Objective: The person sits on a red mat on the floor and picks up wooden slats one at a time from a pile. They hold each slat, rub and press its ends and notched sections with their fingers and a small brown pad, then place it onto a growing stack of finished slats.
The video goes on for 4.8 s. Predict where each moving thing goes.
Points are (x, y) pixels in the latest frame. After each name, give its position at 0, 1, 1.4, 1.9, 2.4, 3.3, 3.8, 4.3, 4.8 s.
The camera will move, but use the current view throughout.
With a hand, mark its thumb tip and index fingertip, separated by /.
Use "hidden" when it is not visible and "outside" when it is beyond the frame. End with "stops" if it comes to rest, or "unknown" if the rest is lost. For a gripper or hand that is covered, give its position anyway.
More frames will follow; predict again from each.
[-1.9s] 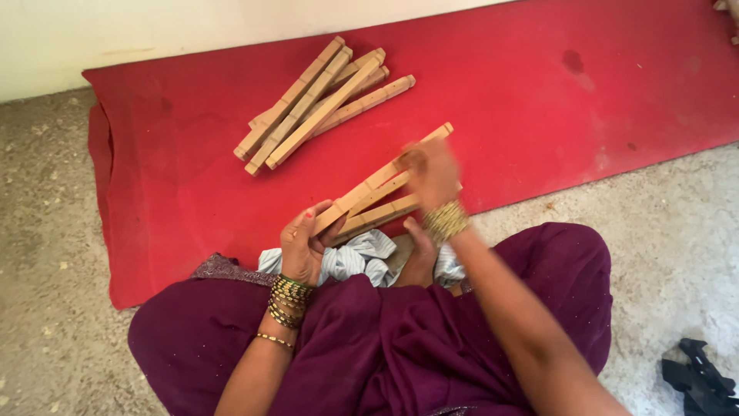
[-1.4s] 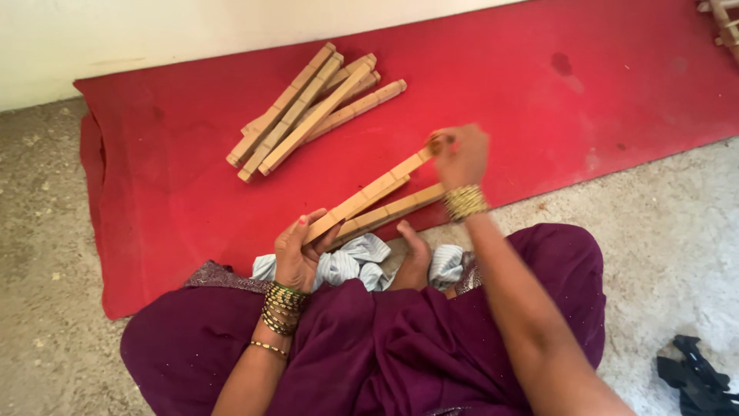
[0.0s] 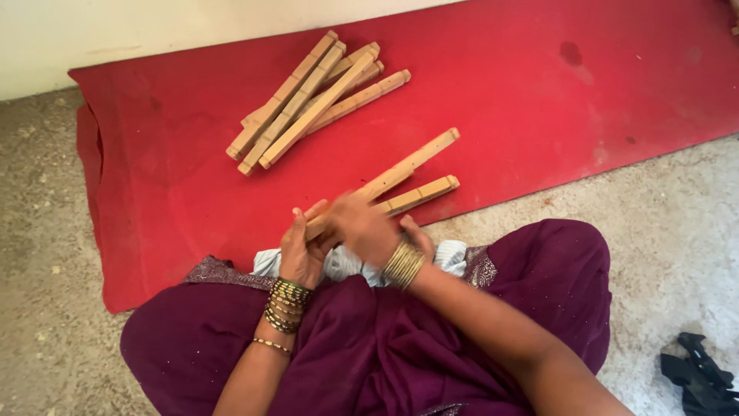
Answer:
notched wooden slat: (382, 181) (375, 172) (365, 159) (376, 185) (362, 173) (367, 178) (380, 184) (372, 189) (369, 198)
small brown rag pad: (333, 217) (430, 125) (433, 131) (436, 139) (358, 166) (430, 128) (437, 141) (406, 162) (364, 189)
left hand: (294, 209)/(326, 204) (306, 212)/(328, 206) (291, 212)/(320, 201) (298, 215)/(333, 210) (285, 218)/(320, 210) (284, 212)/(320, 208) (328, 230)/(333, 214) (310, 215)/(326, 209) (328, 221)/(334, 212)
right hand: (338, 228)/(329, 224) (428, 134)/(425, 129) (321, 242)/(309, 233) (438, 133)/(431, 129) (369, 180)/(358, 168) (435, 126)/(433, 122) (437, 138)/(435, 127) (411, 167)/(405, 159) (375, 200)/(366, 190)

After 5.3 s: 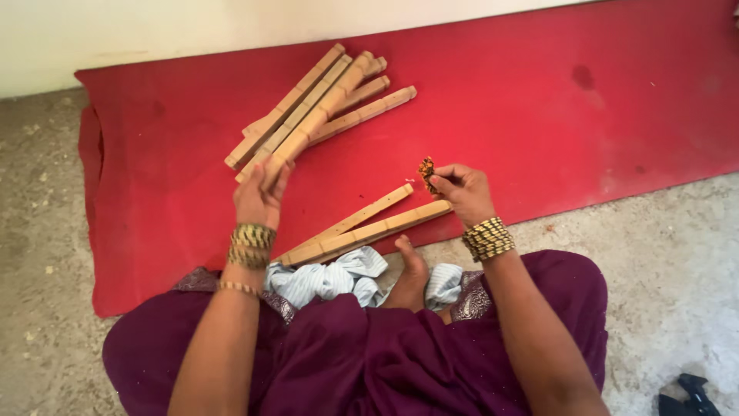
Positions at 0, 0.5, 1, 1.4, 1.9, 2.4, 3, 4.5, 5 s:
notched wooden slat: (365, 235) (365, 235) (365, 234) (364, 187) (363, 217) (356, 217) (354, 228) (356, 222) (364, 219)
small brown rag pad: (428, 176) (435, 157) (446, 160) (449, 158) (446, 172) (419, 182) (417, 195) (365, 206) (327, 226)
left hand: (256, 160)/(272, 155) (250, 151)/(228, 142) (314, 250)/(307, 231) (305, 227)/(308, 222) (299, 229)/(314, 224) (312, 232)/(324, 219) (317, 239)/(331, 228) (276, 214)/(318, 212) (293, 217)/(320, 222)
right hand: (434, 178)/(432, 175) (441, 161)/(439, 158) (454, 157)/(454, 158) (455, 158)/(456, 147) (450, 167)/(445, 164) (427, 178)/(419, 174) (419, 183)/(412, 186) (368, 217)/(363, 214) (332, 239)/(329, 236)

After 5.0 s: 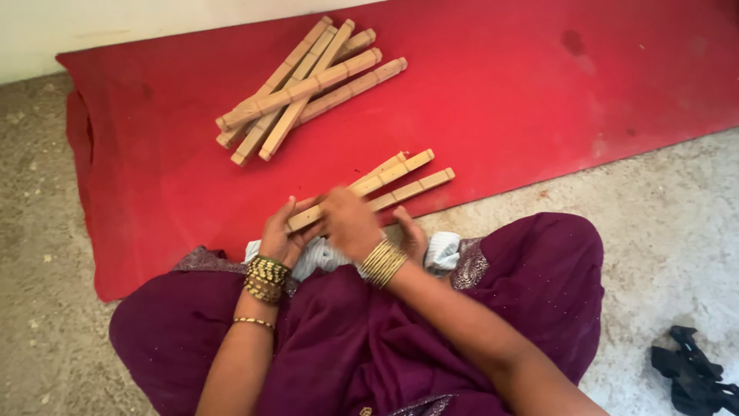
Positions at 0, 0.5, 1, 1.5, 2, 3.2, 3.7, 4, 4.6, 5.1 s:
notched wooden slat: (361, 188) (354, 195) (363, 196) (363, 193) (368, 172) (360, 169) (356, 165) (361, 164) (362, 181) (363, 181)
small brown rag pad: (324, 205) (420, 163) (315, 215) (418, 162) (341, 180) (357, 161) (434, 116) (439, 112) (368, 167) (418, 147)
left hand: (290, 197)/(317, 202) (318, 219)/(319, 199) (318, 226)/(318, 207) (295, 198)/(314, 195) (271, 193)/(308, 186) (270, 194)/(309, 188) (260, 196)/(301, 188) (283, 199)/(305, 189) (304, 200)/(320, 192) (296, 194)/(321, 196)
right hand: (329, 217)/(327, 215) (423, 162)/(425, 158) (330, 229)/(317, 217) (420, 166)/(416, 158) (352, 186)/(339, 180) (365, 176)/(354, 173) (439, 117)/(440, 114) (450, 112)/(447, 107) (375, 169)/(365, 167) (418, 145)/(415, 146)

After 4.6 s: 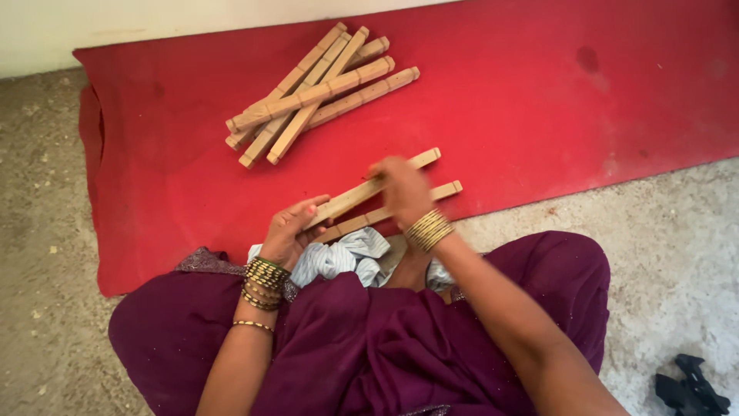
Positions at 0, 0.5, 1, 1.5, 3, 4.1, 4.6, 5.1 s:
small brown rag pad: (375, 174) (427, 157) (317, 211) (413, 164) (408, 174) (371, 178) (306, 204) (422, 165)
left hand: (309, 204)/(326, 197) (302, 198)/(326, 201) (283, 197)/(320, 203) (284, 194)/(323, 199) (290, 194)/(317, 190) (291, 197)/(313, 194) (292, 195)/(313, 186) (291, 192)/(318, 185)
right hand: (382, 176)/(372, 174) (426, 154)/(424, 155) (309, 224)/(306, 227) (413, 158)/(412, 155) (404, 176)/(406, 173) (378, 182)/(371, 176) (323, 215)/(314, 211) (426, 162)/(426, 158)

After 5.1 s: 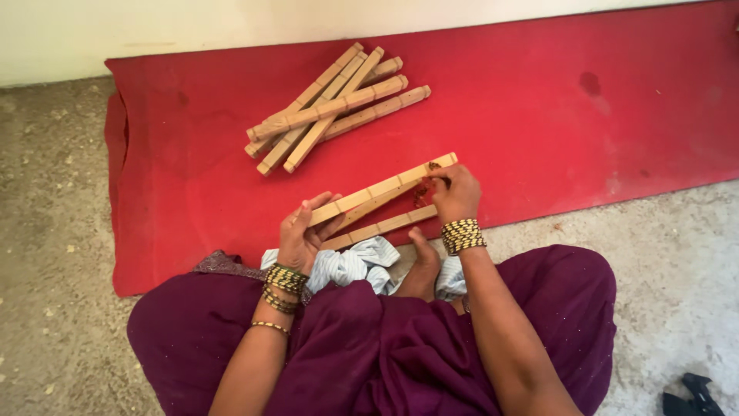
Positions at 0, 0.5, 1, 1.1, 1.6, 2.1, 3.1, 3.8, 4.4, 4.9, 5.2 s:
notched wooden slat: (380, 190) (380, 192) (374, 191) (378, 191) (366, 187) (370, 197) (381, 200) (385, 183) (386, 191) (394, 202) (387, 194)
small brown rag pad: (430, 179) (390, 183) (378, 189) (391, 184) (310, 220) (374, 188) (352, 213) (421, 161) (444, 154) (463, 156) (429, 160)
left hand: (303, 200)/(328, 195) (296, 196)/(326, 194) (290, 197)/(323, 198) (293, 197)/(324, 196) (293, 200)/(319, 196) (309, 211)/(325, 198) (306, 205)/(338, 220) (303, 203)/(338, 210) (306, 205)/(340, 213) (344, 244)/(348, 221) (337, 228)/(348, 218)
right hand: (434, 176)/(433, 172) (398, 179)/(390, 173) (390, 188)/(385, 183) (403, 181)/(396, 176) (317, 233)/(316, 217) (374, 192)/(370, 176) (351, 218)/(345, 208) (423, 164)/(419, 159) (446, 150)/(443, 146) (467, 145)/(464, 142) (434, 157)/(431, 150)

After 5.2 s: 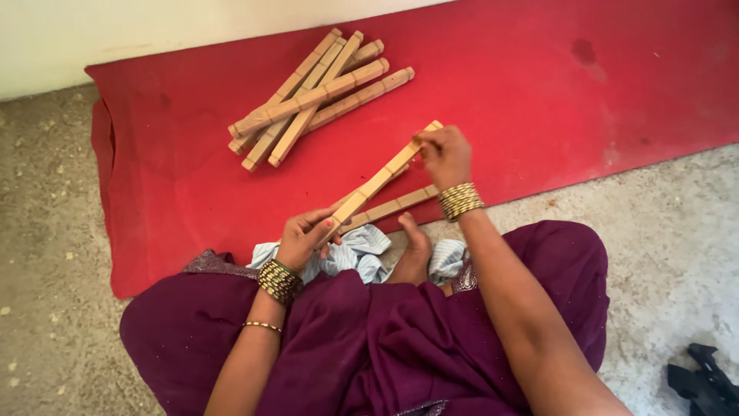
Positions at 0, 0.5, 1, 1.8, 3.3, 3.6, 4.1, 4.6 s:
notched wooden slat: (379, 181) (371, 170) (379, 173) (391, 169) (403, 179) (388, 181) (374, 178) (383, 173)
small brown rag pad: (420, 143) (318, 198) (390, 158) (407, 119) (349, 192) (353, 175) (358, 187) (340, 216)
left hand: (331, 219)/(342, 208) (320, 215)/(334, 204) (337, 223)/(338, 204) (343, 222)/(345, 202) (350, 219)/(355, 208) (344, 213)/(348, 203) (331, 209)/(336, 199) (348, 218)/(353, 207)
right hand: (425, 140)/(421, 134) (339, 214)/(329, 195) (393, 163)/(386, 160) (426, 129)/(426, 120) (362, 186)/(352, 180) (378, 162)/(372, 153) (371, 198)/(358, 185) (347, 195)/(338, 193)

